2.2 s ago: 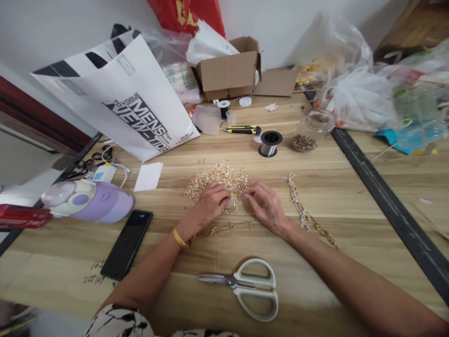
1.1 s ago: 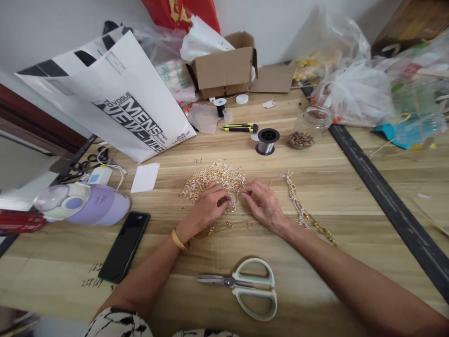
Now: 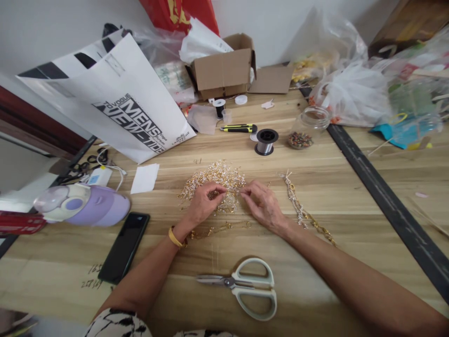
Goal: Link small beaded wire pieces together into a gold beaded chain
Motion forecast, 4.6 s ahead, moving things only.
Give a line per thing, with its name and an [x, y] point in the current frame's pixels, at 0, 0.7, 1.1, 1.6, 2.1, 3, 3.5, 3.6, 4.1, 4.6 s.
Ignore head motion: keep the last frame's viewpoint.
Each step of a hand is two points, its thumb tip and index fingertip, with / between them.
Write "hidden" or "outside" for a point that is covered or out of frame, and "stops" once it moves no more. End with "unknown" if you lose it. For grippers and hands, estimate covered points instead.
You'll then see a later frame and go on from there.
left hand: [226, 194]/[228, 194] [229, 201]/[236, 199] [232, 200]/[233, 202] [236, 196]/[237, 197] [235, 196]/[235, 198] [232, 197]/[231, 195] stops

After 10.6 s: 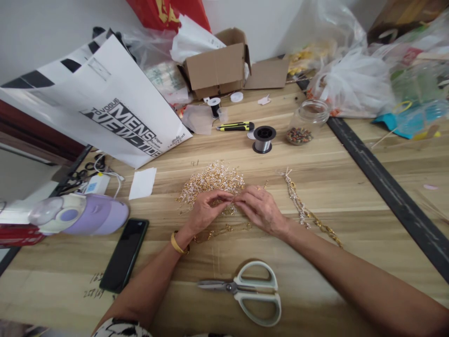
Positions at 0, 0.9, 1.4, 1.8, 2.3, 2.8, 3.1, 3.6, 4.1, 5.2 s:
left hand: [232, 203]/[234, 198] [232, 204]/[234, 198] [233, 204]/[234, 200] [236, 207]/[235, 209] [237, 211]/[235, 215] [231, 202]/[231, 204] [230, 201]/[230, 200] [232, 201]/[229, 199] stops

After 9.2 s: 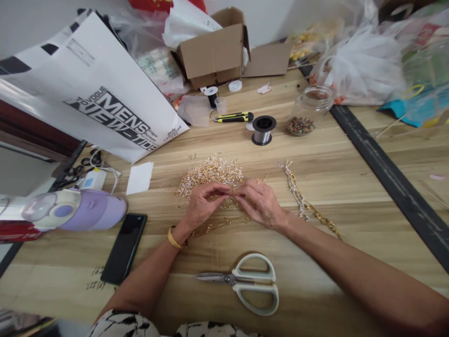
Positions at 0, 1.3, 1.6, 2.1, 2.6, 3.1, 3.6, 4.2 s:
left hand: [230, 198]/[231, 191] [229, 197]/[234, 194] [230, 198]/[234, 193] [229, 196]/[231, 193] [228, 196]/[227, 192] [228, 199]/[229, 193] [227, 200]/[233, 192] [215, 197]/[217, 196]
right hand: [238, 198]/[234, 198] [236, 197]/[234, 198] [235, 197]/[233, 198] [235, 198]/[231, 194] [243, 197]/[238, 186] [233, 201]/[230, 200] stops

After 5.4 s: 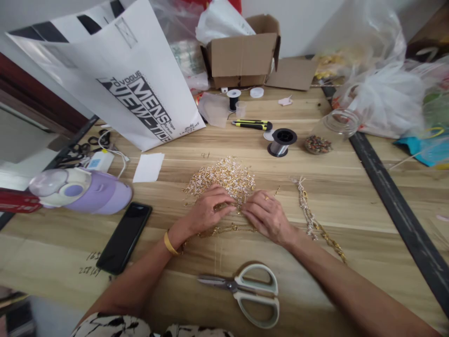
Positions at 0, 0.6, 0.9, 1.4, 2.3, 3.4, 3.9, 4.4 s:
thin beaded wire piece: [239, 208] [238, 210] [243, 205] [243, 205] [249, 197] stops
left hand: [236, 208]/[235, 206] [238, 210]/[237, 214] [234, 204]/[234, 206] [236, 208]/[235, 211] [226, 201]/[231, 203] [225, 197]/[226, 198] [225, 200]/[221, 201] [221, 195]/[224, 195]
right hand: [245, 212]/[241, 211] [243, 213]/[239, 213] [247, 208]/[243, 207] [247, 207]/[243, 207] [253, 199]/[250, 201] stops

